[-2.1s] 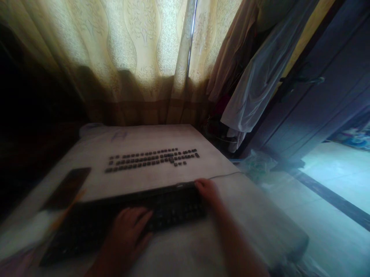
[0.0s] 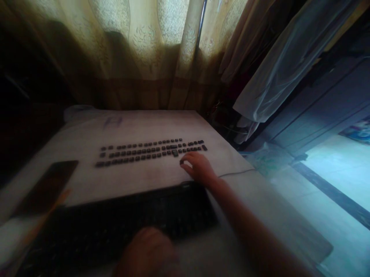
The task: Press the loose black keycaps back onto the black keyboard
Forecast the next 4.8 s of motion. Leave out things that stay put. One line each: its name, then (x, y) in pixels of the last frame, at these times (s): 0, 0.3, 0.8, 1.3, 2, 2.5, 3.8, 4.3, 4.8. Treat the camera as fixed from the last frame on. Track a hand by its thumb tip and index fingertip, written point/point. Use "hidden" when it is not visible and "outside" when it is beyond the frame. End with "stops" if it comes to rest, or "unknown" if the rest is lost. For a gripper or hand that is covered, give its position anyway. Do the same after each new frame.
small black keycap: (182, 162) (193, 193) (191, 206) (190, 207) (191, 207) (191, 206) (195, 203) (191, 208) (191, 207)
left hand: (168, 263)/(170, 256) (182, 251)/(187, 247) (190, 248)/(193, 229) (191, 245)/(193, 222) (190, 245)/(194, 223) (190, 242)/(194, 222) (191, 246)/(193, 224) stops
right hand: (183, 166)/(180, 163) (196, 196)/(192, 191) (194, 208)/(189, 204) (194, 209)/(188, 206) (194, 209)/(188, 206) (195, 208)/(189, 206) (199, 205)/(193, 203) (196, 209)/(189, 207) (197, 209)/(190, 208)

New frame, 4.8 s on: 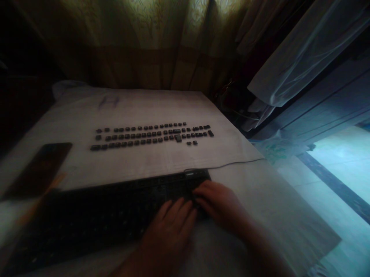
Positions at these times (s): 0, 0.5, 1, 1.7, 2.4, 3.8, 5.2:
left hand: (193, 235)/(196, 214) (193, 234)/(198, 213) (193, 233)/(198, 213) (193, 233)/(197, 213) (194, 233)/(197, 212) (194, 236)/(198, 213) (189, 228)/(190, 212)
right hand: (200, 198)/(192, 196) (198, 198)/(191, 196) (201, 194)/(195, 196) (200, 193)/(196, 197) (199, 194)/(195, 197) (212, 174)/(208, 171) (196, 148)/(190, 145)

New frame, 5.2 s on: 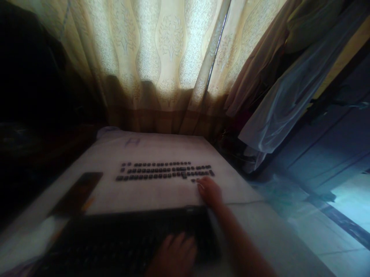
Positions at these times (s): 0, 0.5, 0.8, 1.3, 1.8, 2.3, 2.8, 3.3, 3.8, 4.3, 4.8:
small black keycap: (193, 181) (193, 181) (193, 181) (199, 185) (202, 229) stops
left hand: (194, 265)/(195, 249) (194, 265)/(196, 248) (190, 265)/(197, 250) (188, 263)/(198, 249) (192, 261)/(199, 248) (195, 255)/(201, 241) (197, 255)/(201, 239) stops
right hand: (200, 184)/(196, 181) (196, 181)/(194, 183) (195, 182)/(194, 184) (200, 190)/(196, 187) (205, 233)/(202, 230) (205, 235)/(201, 233) (206, 234)/(201, 228) (206, 234)/(201, 228) (206, 234)/(201, 230) (206, 230)/(201, 230) (203, 229)/(201, 232)

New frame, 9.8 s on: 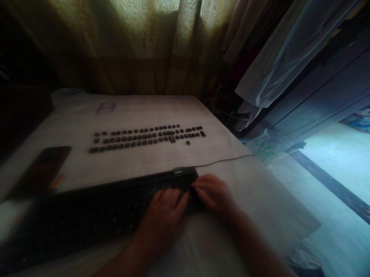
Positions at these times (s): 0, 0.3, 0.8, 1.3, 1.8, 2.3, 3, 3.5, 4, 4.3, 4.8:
left hand: (181, 210)/(188, 194) (181, 210)/(188, 194) (178, 210)/(186, 196) (177, 211)/(185, 197) (177, 211)/(184, 196) (178, 212)/(185, 197) (176, 210)/(181, 192) stops
right hand: (198, 187)/(191, 187) (198, 186)/(191, 186) (201, 184)/(194, 185) (196, 190)/(188, 189) (194, 190)/(188, 188) (193, 192)/(187, 189) (195, 189)/(188, 189) (193, 192)/(188, 189) (191, 191)/(186, 189) (189, 193)/(187, 190) (186, 194)/(183, 189)

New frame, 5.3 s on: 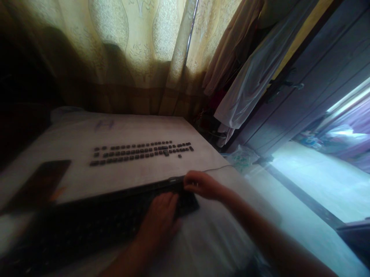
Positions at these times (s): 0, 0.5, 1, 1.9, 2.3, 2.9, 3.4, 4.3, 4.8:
left hand: (173, 215)/(178, 197) (180, 211)/(184, 203) (185, 208)/(183, 205) (184, 209)/(183, 210) (186, 211)/(185, 210) (188, 211)/(184, 210) (186, 211)/(181, 211) (186, 211)/(183, 210) (185, 212)/(184, 210)
right hand: (186, 190)/(186, 191) (186, 211)/(181, 216) (190, 211)/(185, 215) (187, 209)/(187, 205) (188, 211)/(186, 204) (190, 210)/(187, 205) (190, 210)/(185, 203) stops

